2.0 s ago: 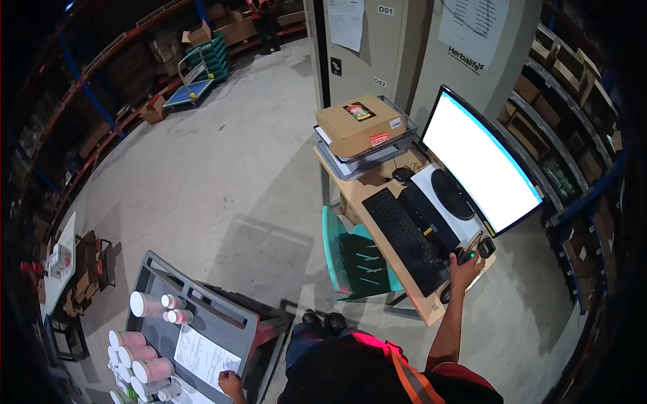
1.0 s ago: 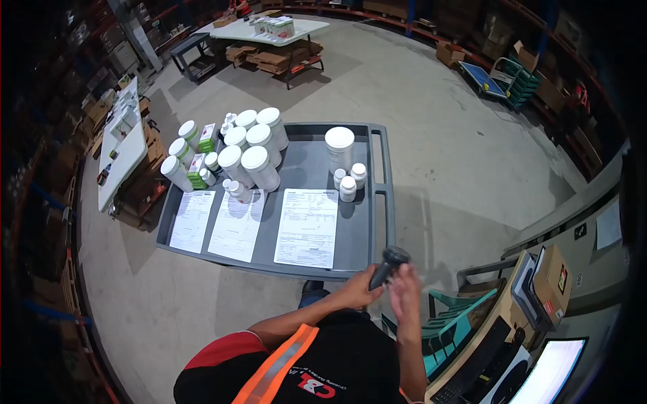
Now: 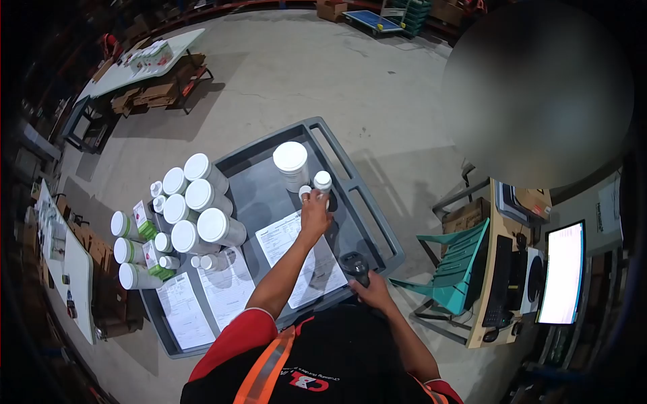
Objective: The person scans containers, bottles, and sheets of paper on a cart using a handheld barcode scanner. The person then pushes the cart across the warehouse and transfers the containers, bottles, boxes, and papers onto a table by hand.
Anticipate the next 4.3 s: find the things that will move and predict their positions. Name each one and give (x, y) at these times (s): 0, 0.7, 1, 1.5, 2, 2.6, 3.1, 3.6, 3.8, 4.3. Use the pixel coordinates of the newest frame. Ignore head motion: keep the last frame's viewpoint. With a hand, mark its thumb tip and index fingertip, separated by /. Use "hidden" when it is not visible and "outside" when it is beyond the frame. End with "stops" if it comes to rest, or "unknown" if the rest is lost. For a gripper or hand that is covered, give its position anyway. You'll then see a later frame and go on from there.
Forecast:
black handheld barcode scanner: (356, 267) (366, 252) (378, 254) (397, 268) (395, 261) (383, 250) (404, 250) (379, 201) (371, 197) (471, 312)
small white pill bottle: (319, 198) (334, 233) (341, 235) (342, 221) stops
small white pill bottle: (322, 182) (322, 182) (322, 182) (326, 183) (323, 187) (333, 210) (335, 195) stops
large white canister: (292, 165) (292, 165) (292, 165) (292, 165) (292, 165) (292, 165) (289, 158) (278, 164) (274, 166) (300, 168)
left hand: (329, 216)/(327, 197) (332, 244)/(338, 224) (338, 246)/(347, 224) (330, 188)/(328, 173) (328, 200)/(316, 182) (336, 226)/(343, 203) (334, 166)/(315, 147) (270, 187)/(272, 145) (259, 195)/(260, 146) (310, 172)/(305, 140)
right hand: (351, 281)/(358, 279) (364, 272)/(370, 264) (374, 271)/(381, 266) (388, 281)/(392, 277) (389, 277)/(392, 271) (385, 270)/(387, 255) (396, 267)/(421, 241) (375, 220)/(388, 191) (366, 216)/(380, 184) (463, 317)/(481, 312)

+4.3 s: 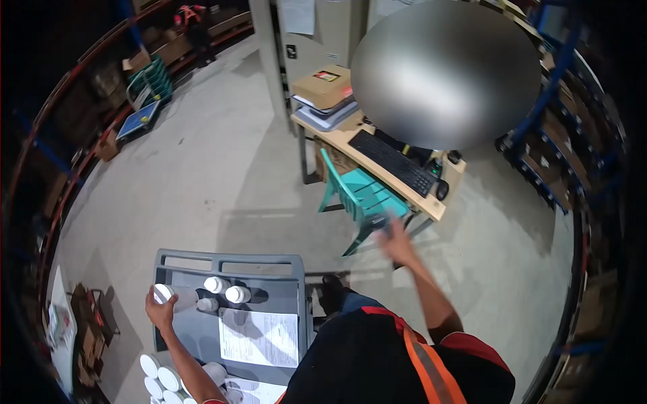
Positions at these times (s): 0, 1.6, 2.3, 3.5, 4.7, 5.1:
black handheld barcode scanner: (379, 222) hidden (273, 396) outside (264, 395) (251, 389)
gray plastic utility cart: (231, 328) (237, 367) (251, 346) stops
large white canister: (176, 298) (174, 285) stops
small white bottle with red label: (228, 402) (228, 402) (228, 402) (259, 393) hidden (252, 398)
left hand: (175, 298)/(151, 285) (309, 397)/outside outside outside/(261, 399) outside outside/(195, 402)
right hand: (378, 233)/(387, 209) (414, 255)/(409, 237) (284, 403)/(261, 383) outside/(248, 398) (278, 403)/(255, 382) (259, 398)/(246, 377)

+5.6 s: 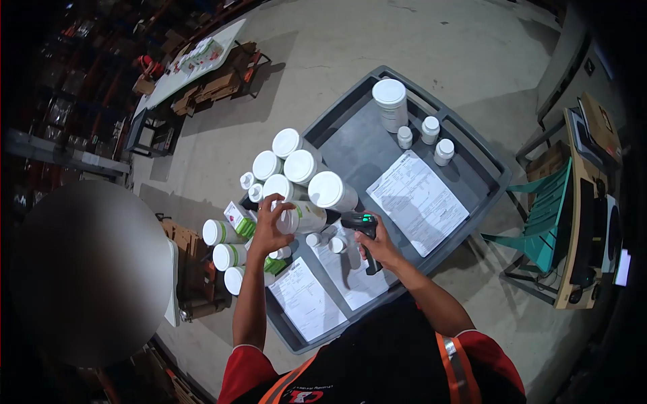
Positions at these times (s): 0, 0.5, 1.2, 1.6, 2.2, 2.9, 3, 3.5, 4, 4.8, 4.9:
black handheld barcode scanner: (362, 225) (394, 190) (367, 157) (350, 134) (322, 131) (311, 137) (312, 142) (383, 194) (342, 186) (329, 194) (328, 201)
large white canister: (268, 167) (268, 167) (268, 167) (269, 165) (247, 154) (250, 152) (257, 158) (271, 163) stops
large white canister: (280, 190) (280, 190) (280, 190) (280, 190) (280, 190) (280, 190) (280, 190) (277, 192) (265, 183) (274, 185) (279, 185)
left hand: (290, 236)/(292, 209) (310, 203)/(302, 185) (307, 158)/(290, 149) (278, 168)/(263, 154) (244, 157)/(228, 138) (229, 166)/(241, 145) (236, 167)/(249, 147) (276, 187)/(270, 172) (254, 192)/(242, 169) (271, 194)/(269, 169) (282, 193)/(282, 173)
right hand: (356, 235)/(364, 213) (390, 197)/(394, 185) (364, 163)/(367, 153) (347, 140)/(351, 132) (321, 142)/(325, 126) (307, 147)/(313, 130) (310, 152)/(317, 135) (379, 202)/(386, 183) (339, 199)/(349, 175) (322, 209)/(335, 182) (323, 216)/(336, 188)

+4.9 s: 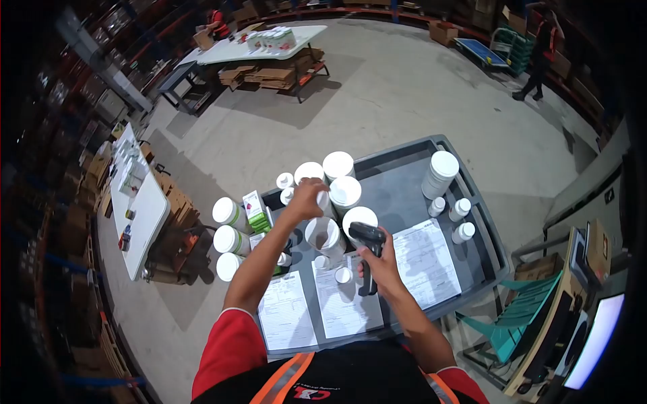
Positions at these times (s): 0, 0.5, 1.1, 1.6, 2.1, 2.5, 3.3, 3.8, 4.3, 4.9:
black handheld barcode scanner: (367, 237) (323, 242) (308, 238) (321, 230) (293, 211) (298, 216) outside outside outside (417, 392)
tall slim white bottle: (288, 197) (289, 205) (277, 204) (304, 216) stops
tall slim white bottle: (285, 182) (285, 182) (285, 182) (281, 181) (257, 183) (249, 174) (288, 216) stops
left hand: (318, 210)/(326, 191) (295, 211)/(290, 196) (280, 203)/(272, 190) (281, 189)/(281, 172) (257, 189)/(253, 168) (248, 181)/(246, 157) (278, 192)/(273, 181) (263, 350)/(258, 345) (262, 349)/(255, 343) (286, 364)/(277, 362)
right hand: (360, 249)/(376, 229) (329, 257)/(329, 223) (315, 255)/(312, 222) (324, 247)/(329, 214) (307, 226)/(295, 192) (311, 234)/(300, 197) outside outside outside/(525, 403) (408, 396)/(423, 379)

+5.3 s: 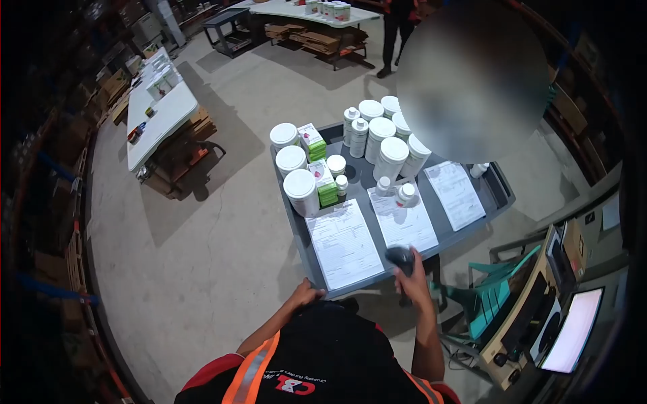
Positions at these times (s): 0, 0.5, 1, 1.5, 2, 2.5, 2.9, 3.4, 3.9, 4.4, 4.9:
black handheld barcode scanner: (401, 261) (375, 215) (370, 258) (352, 243) (336, 186) (338, 185) (340, 176) (319, 152) (344, 181) (366, 234) (370, 242)
white canister with green label: (302, 192) (302, 192) (325, 216) (312, 208) stops
white canister with green label: (292, 162) (292, 162) (292, 162) (301, 173) (282, 157) (301, 169) (299, 178) stops
white canister with green label: (285, 138) (285, 138) (285, 138) (285, 138) (285, 138) (285, 138) (284, 166) (274, 161) (289, 159) (292, 153) (292, 153)
short white jar: (336, 166) (336, 166) (336, 166) (336, 166) (336, 166) (336, 166) (336, 166) (336, 166) (336, 166) (343, 184) (351, 165)
left hand: (323, 289)/(308, 282) (295, 226)/(290, 203) (307, 218)/(329, 207) (288, 185)/(313, 167) (270, 160)/(268, 135) (295, 172)/(300, 149) (291, 157)/(302, 141) (273, 127)/(265, 118) (293, 149)/(287, 133) (347, 179)/(358, 178) (357, 150)/(359, 151)
right hand: (394, 272)/(410, 249) (373, 230)/(387, 202) (361, 264)/(378, 253) (344, 249)/(358, 239) (328, 199)/(348, 179) (329, 195)/(349, 182) (329, 182)/(350, 175) (309, 158)/(329, 151) (332, 186)/(355, 182) (353, 234)/(379, 240) (356, 242)/(383, 248)

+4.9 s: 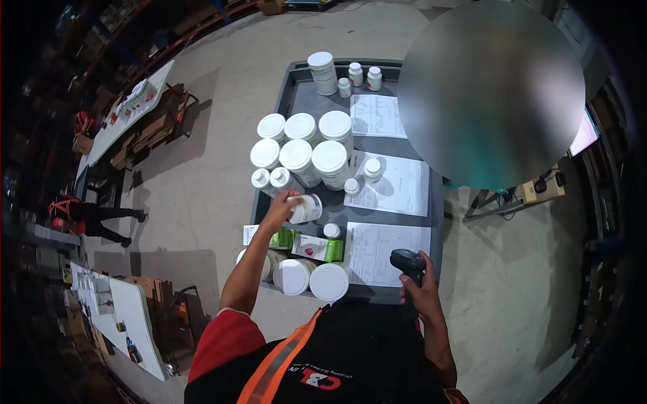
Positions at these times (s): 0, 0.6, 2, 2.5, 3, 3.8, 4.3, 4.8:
black handheld barcode scanner: (408, 263) (400, 258) (551, 231) (555, 214) (552, 194) (547, 168) (540, 171) (541, 171)
gray plastic utility cart: (349, 177) (349, 177) (349, 177) (361, 188) (406, 139) (462, 74) stops
short white jar: (304, 209) (337, 242) (306, 226) (306, 226) (306, 226) hidden hidden hidden
left hand: (301, 201)/(300, 195) (330, 228)/(343, 223) (395, 246)/(391, 231) (441, 260)/(432, 253) unknown
right hand: (402, 278)/(419, 252) (390, 285)/(406, 245) (560, 210)/(570, 203) (556, 211)/(560, 198) unknown

